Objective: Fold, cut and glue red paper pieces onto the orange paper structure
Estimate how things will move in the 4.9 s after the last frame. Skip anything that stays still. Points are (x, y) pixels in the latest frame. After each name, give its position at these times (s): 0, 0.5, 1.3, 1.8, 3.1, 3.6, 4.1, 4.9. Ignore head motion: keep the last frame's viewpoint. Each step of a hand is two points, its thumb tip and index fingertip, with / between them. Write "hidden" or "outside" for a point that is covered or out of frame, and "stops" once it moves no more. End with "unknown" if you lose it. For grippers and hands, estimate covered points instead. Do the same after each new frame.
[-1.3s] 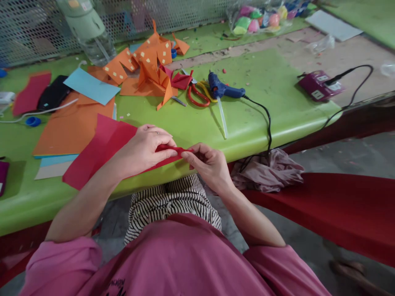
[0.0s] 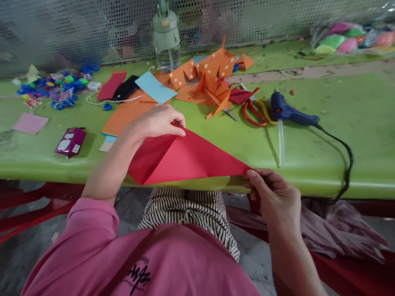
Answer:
large red paper sheet: (182, 159) (182, 159) (186, 155) (185, 155) (191, 151) (192, 150) (192, 152) (197, 141)
left hand: (183, 133)/(181, 132) (181, 132)/(181, 133) (189, 131)/(186, 131) (189, 132)/(186, 131) (192, 172)/(192, 136) (190, 170)/(191, 137) (192, 173)/(192, 137) (198, 203)/(188, 153)
right hand: (246, 168)/(249, 173) (245, 168)/(247, 175) (246, 158)/(252, 164) (252, 158)/(255, 164) (253, 158)/(240, 157) (183, 192)/(188, 159) (214, 182)/(227, 148) (203, 179)/(216, 146)

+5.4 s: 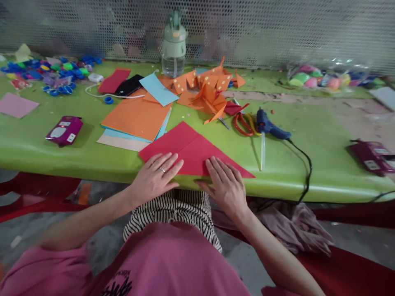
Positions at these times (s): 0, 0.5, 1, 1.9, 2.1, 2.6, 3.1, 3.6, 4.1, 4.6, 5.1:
large red paper sheet: (190, 152) (299, 148) (198, 132) (198, 168) (196, 174) (196, 172) (189, 178) (183, 184) (203, 174) (199, 170) (196, 172)
left hand: (178, 182)/(180, 162) (132, 120)/(126, 80) (182, 137)/(178, 135) (174, 135)/(179, 129) (193, 168)/(187, 153) (191, 167)/(177, 169) (190, 169)/(178, 173) (197, 170)/(194, 174) (186, 167)/(184, 159) (171, 158)/(167, 159) (186, 162)/(182, 156)
right hand: (200, 178)/(205, 157) (236, 143)/(226, 126) (228, 138)/(220, 140) (232, 155)/(224, 155) (222, 158)/(213, 159) (215, 167)/(216, 166) (218, 173)/(217, 168) (218, 173)/(215, 176) (227, 165)/(226, 167) (231, 166)/(230, 167) (224, 167)/(224, 167)

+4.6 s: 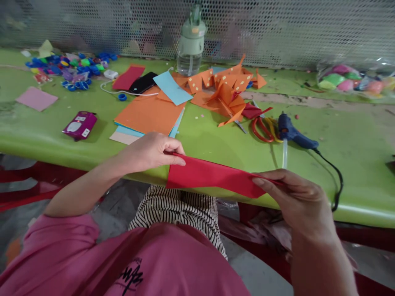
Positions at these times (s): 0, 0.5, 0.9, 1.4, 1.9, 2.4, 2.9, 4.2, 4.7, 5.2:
large red paper sheet: (213, 177) (210, 179) (209, 181) (211, 181) (206, 182) (205, 187) (207, 186) (208, 185) (234, 134) (230, 75)
left hand: (185, 162)/(179, 163) (201, 168)/(195, 160) (199, 170)/(200, 172) (204, 178)/(204, 167) (190, 167)/(187, 169) (198, 169)/(195, 170) (181, 136)/(180, 137) (208, 168)/(201, 168) (177, 83)/(173, 95) (197, 88)/(207, 81)
right hand: (250, 176)/(248, 177) (242, 177)/(241, 176) (240, 182)/(237, 181) (227, 175)/(223, 177) (227, 177)/(224, 181) (224, 180)/(221, 183) (233, 178)/(231, 183) (221, 168)/(216, 172) (273, 117)/(272, 123) (300, 88)/(256, 123)

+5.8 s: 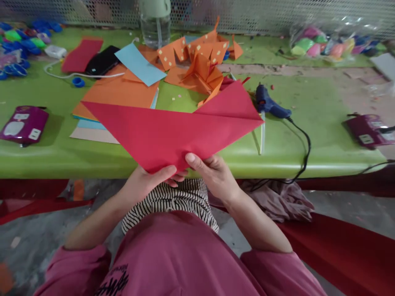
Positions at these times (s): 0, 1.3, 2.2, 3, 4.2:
large red paper sheet: (179, 134) (184, 104) (212, 109) (181, 107) (217, 55)
left hand: (174, 163)/(181, 163) (185, 149)/(181, 118) (177, 109)/(179, 81) (188, 93)/(191, 90) (169, 103)/(175, 97)
right hand: (185, 155)/(187, 169) (187, 147)/(193, 123) (243, 100)/(237, 102) (187, 122)/(196, 76) (234, 115)/(228, 110)

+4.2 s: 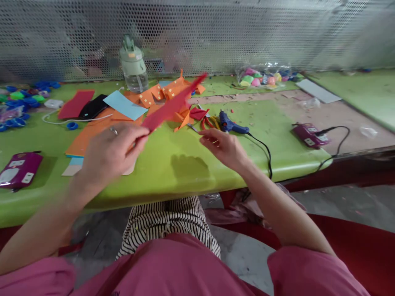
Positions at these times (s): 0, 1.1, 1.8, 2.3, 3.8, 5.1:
large red paper sheet: (172, 107) (147, 154) (151, 158) (150, 157) (160, 154) (161, 161)
thin metal cutter blade: (194, 129) (207, 177) (201, 183) (203, 182) (186, 180) (187, 183)
left hand: (144, 139)/(148, 134) (166, 177)/(171, 165) (177, 177)/(177, 166) (174, 176)/(177, 165) (177, 177)/(175, 152) (177, 174)/(170, 150)
right hand: (200, 139)/(196, 134) (206, 180)/(208, 182) (205, 192)/(207, 194) (207, 192)/(209, 193) (187, 189)/(187, 204) (189, 192)/(193, 208)

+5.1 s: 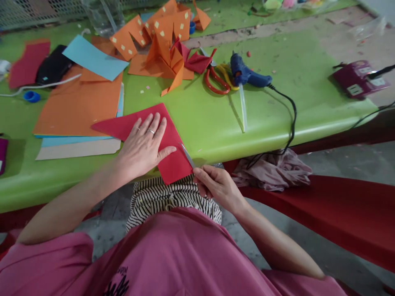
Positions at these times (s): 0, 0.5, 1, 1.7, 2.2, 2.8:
large red paper sheet: (154, 133) (154, 134) (155, 124) (153, 124) (154, 124) (156, 122)
thin metal cutter blade: (188, 157) (184, 147) (181, 131) (180, 124) (170, 116) (165, 107)
left hand: (176, 147)/(166, 119) (174, 146)/(164, 119) (174, 132)/(161, 110) (174, 134)/(161, 108) (172, 130)/(159, 109) (171, 128)/(154, 102)
right hand: (191, 167)/(196, 184) (194, 156)/(193, 172) (192, 137)/(194, 133) (188, 127)/(190, 131) (176, 119)/(178, 122) (174, 111)/(176, 116)

